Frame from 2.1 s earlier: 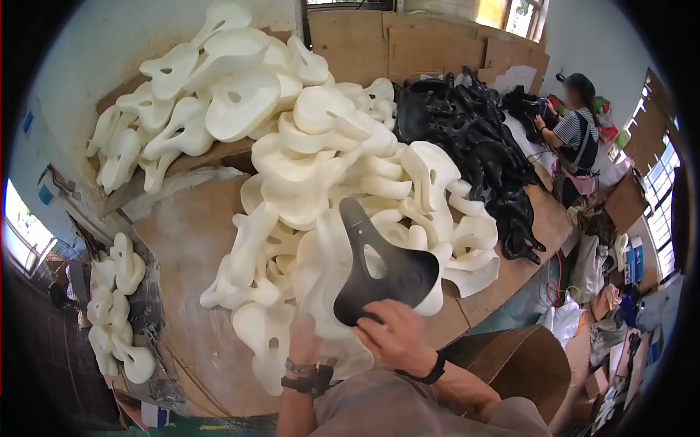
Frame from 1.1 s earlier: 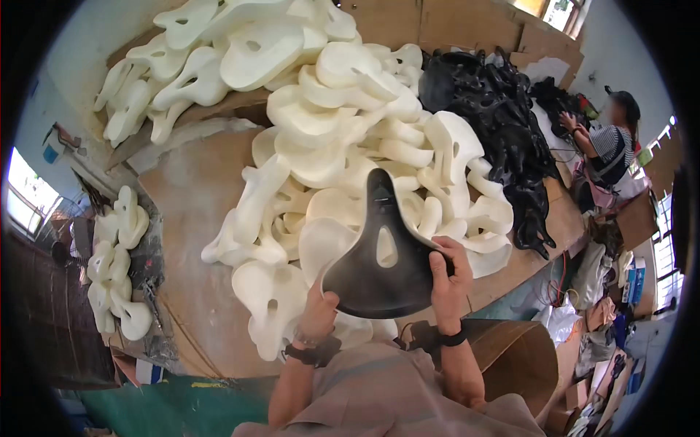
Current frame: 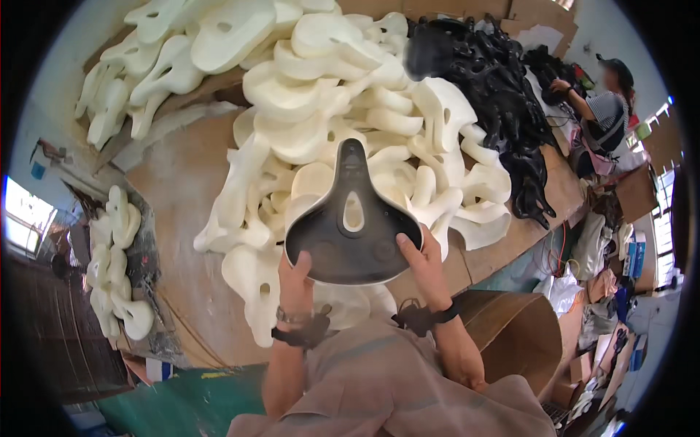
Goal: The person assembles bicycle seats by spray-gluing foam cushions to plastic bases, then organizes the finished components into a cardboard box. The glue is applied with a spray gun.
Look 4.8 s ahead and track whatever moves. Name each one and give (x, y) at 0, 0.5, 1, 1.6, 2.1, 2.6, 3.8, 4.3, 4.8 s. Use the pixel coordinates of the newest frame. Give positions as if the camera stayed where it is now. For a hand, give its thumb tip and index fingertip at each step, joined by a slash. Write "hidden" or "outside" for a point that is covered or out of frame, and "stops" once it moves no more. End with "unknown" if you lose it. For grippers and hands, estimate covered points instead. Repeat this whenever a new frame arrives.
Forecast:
black plastic saddle base: (352, 226) (316, 234) (369, 255) (371, 258) (400, 268) (379, 279) hidden hidden hidden
white foam saddle cushion: (352, 216) (337, 236) (384, 265) (384, 266) (414, 273) (382, 284) hidden hidden hidden
black plastic saddle base: (532, 203) (532, 203) (532, 203) (532, 203) (532, 203) (532, 203) (532, 203) (538, 206) (440, 211)
left hand: (304, 249)/(309, 231) (295, 253)/(310, 238) (330, 264)/(335, 250) (335, 264)/(336, 255) (377, 264)/(384, 258) (370, 280)/(351, 244) (329, 274)/(316, 261) (332, 280)/(322, 267) (267, 268)/(259, 259)
right hand: (400, 236)/(398, 222) (401, 267)/(388, 225) (472, 195)/(426, 196) (471, 205)/(421, 195) (482, 239)/(460, 221) (409, 280)/(426, 267) (528, 220)/(526, 222) (538, 216)/(536, 214) (488, 222)/(479, 217)

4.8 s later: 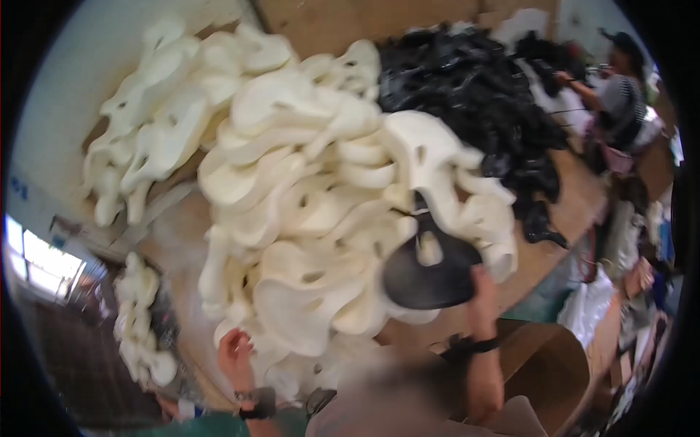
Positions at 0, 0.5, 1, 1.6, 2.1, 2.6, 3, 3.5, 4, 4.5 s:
black plastic saddle base: (430, 265) (301, 306) (333, 322) (326, 322) (292, 333) (296, 331) (296, 325) (299, 325) (286, 314) (317, 350)
white foam saddle cushion: (297, 306) (297, 306) (297, 306) (278, 329) (264, 314) (293, 317) (298, 314) (298, 314) (290, 306) (332, 359)
left hand: (246, 337)/(241, 328) (254, 326)/(264, 318) (281, 285)/(270, 264) (255, 324)/(251, 306) (240, 343)/(257, 318) (264, 345)/(269, 319) (262, 334)/(266, 315) (264, 334)/(267, 316) (274, 340)/(278, 316) (297, 347)/(303, 330)
right hand: (486, 273)/(477, 266) (355, 309)/(352, 312) (390, 326)/(382, 322) (397, 332)/(395, 311) (359, 339)/(362, 311) (355, 335)/(365, 308) (355, 332)/(364, 310) (347, 333)/(354, 306) (324, 345)/(344, 322) (406, 293)/(353, 289)

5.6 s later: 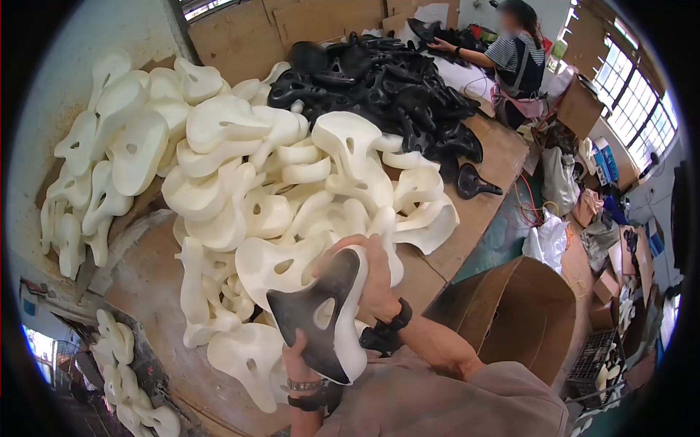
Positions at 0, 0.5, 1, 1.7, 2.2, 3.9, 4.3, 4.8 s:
black plastic saddle base: (320, 315) (332, 319) (323, 307) (341, 358) (503, 337) hidden hidden hidden
white foam saddle cushion: (339, 319) (348, 324) (337, 307) (349, 359) (520, 332) hidden hidden hidden
black plastic saddle base: hidden hidden hidden hidden hidden (415, 132) (415, 138) (426, 144)
left hand: (300, 330)/(300, 317) (314, 326)/(319, 319) (295, 330)/(307, 314) (310, 368)/(293, 344) (333, 356)/(324, 333) (337, 330)/(320, 334) (339, 326)/(329, 328) (349, 312)/(339, 318)
right hand: (377, 235)/(334, 250) (362, 256)/(343, 252) (376, 247)/(352, 223) (377, 346)/(393, 335) (500, 345)/(476, 342) (422, 124)/(421, 125) (415, 129)/(414, 127) (414, 130)/(412, 132)

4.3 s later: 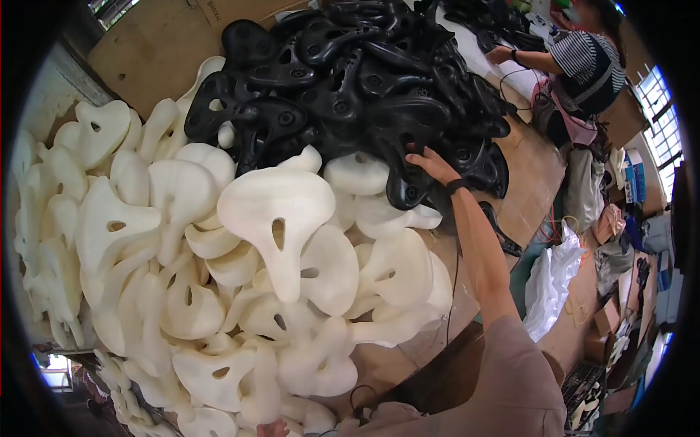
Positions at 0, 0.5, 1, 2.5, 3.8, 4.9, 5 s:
black plastic saddle base: (409, 169) (426, 179) (397, 198) (197, 393) (197, 393) (178, 400) (179, 397)
black plastic saddle base: hidden hidden hidden hidden (338, 136) (214, 363) (216, 362)
black plastic saddle base: hidden hidden hidden hidden hidden (253, 321) (267, 313)
left hand: (279, 427)/(273, 420) (289, 417)/(282, 414) (279, 423)/(269, 414) (203, 424)/(189, 417) (217, 423)/(206, 414) (206, 383)/(185, 388) (205, 387)/(186, 391)
right hand: (411, 155)/(411, 146) (410, 155)/(408, 152) (397, 175)/(389, 144) (392, 268)/(399, 248) (372, 169)/(369, 133) (282, 348)/(270, 285) (298, 322)/(294, 261)

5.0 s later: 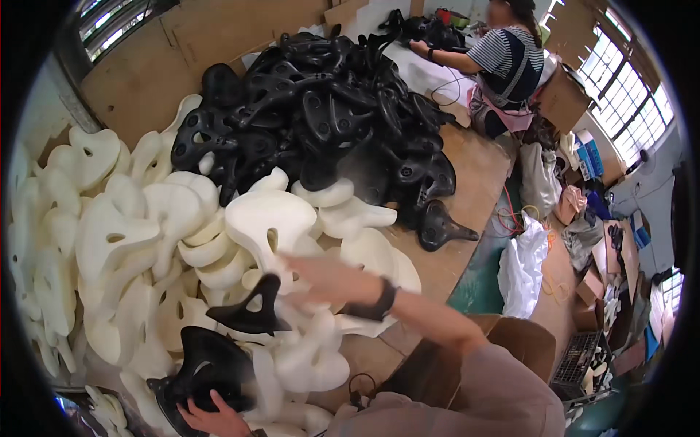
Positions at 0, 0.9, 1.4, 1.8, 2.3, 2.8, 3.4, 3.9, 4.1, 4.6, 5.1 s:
black plastic saddle base: (213, 369) (214, 360) (214, 360) (214, 360) (214, 360) (214, 360) (206, 403) (223, 370) (229, 378) hidden hidden
black plastic saddle base: (441, 226) (434, 233) (445, 235) (444, 227) (443, 218) (442, 207) stops
bunch of black saddle bases: hidden (405, 179) (405, 179) (409, 191) (409, 187) (406, 156) (178, 338) (179, 330) (177, 340) (166, 345) (166, 345)
bunch of black saddle bases: hidden hidden hidden hidden hidden hidden hidden (391, 171) (391, 171) (384, 168) (374, 169)
left hand: (206, 390)/(187, 398) (203, 410)/(192, 410) (206, 410)/(194, 409) (217, 392)/(205, 390) (215, 372)/(203, 369) (218, 419)/(206, 415) (210, 433)/(176, 434) (198, 379)/(171, 372) (203, 382)/(179, 372) (201, 382)/(179, 379) (193, 383)/(177, 387)
right hand: (289, 302)/(280, 251) (458, 228)/(461, 237) (468, 228)/(463, 232) (422, 179)/(423, 192) (421, 186)/(419, 191) (409, 184)/(426, 167) (195, 399)/(177, 353) (309, 270)/(312, 245) (406, 235)/(409, 232) (418, 151)/(417, 168) (405, 153)/(402, 156)

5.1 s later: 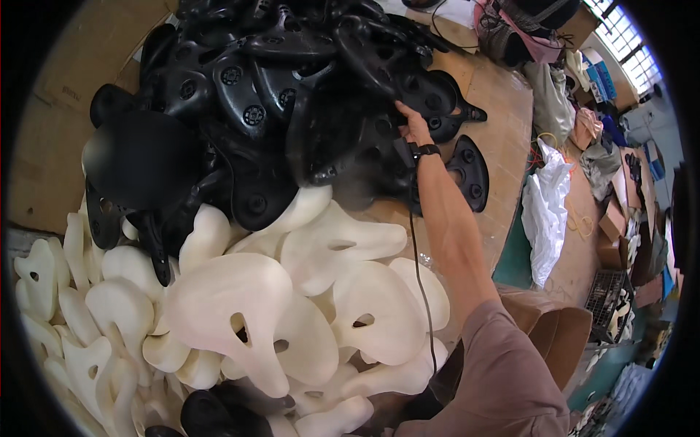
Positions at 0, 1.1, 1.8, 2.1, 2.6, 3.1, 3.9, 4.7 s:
black plastic saddle base: (470, 173) (470, 173) (470, 173) (470, 173) (472, 169) (450, 159) (447, 169) hidden
bunch of black saddle bases: (355, 137) outside outside (221, 436) (205, 428) (205, 428) (205, 428) outside
black plastic saddle base: hidden (238, 396) (335, 400) stops
black plastic saddle base: (448, 104) (448, 104) (448, 104) (448, 104) (448, 104) (451, 97) (385, 162) outside
black plastic saddle base: hidden (409, 199) (409, 199) (409, 199) (409, 199) (409, 199) (411, 211) outside
left hand: outside outside outside outside outside outside/(242, 431) (264, 434)/(240, 421) outside
right hand: (396, 100)/(393, 103) outside (303, 423)/(269, 405) (454, 222)/(461, 205) (438, 162)/(448, 140) (422, 122)/(446, 105) (406, 188)/(394, 170) outside

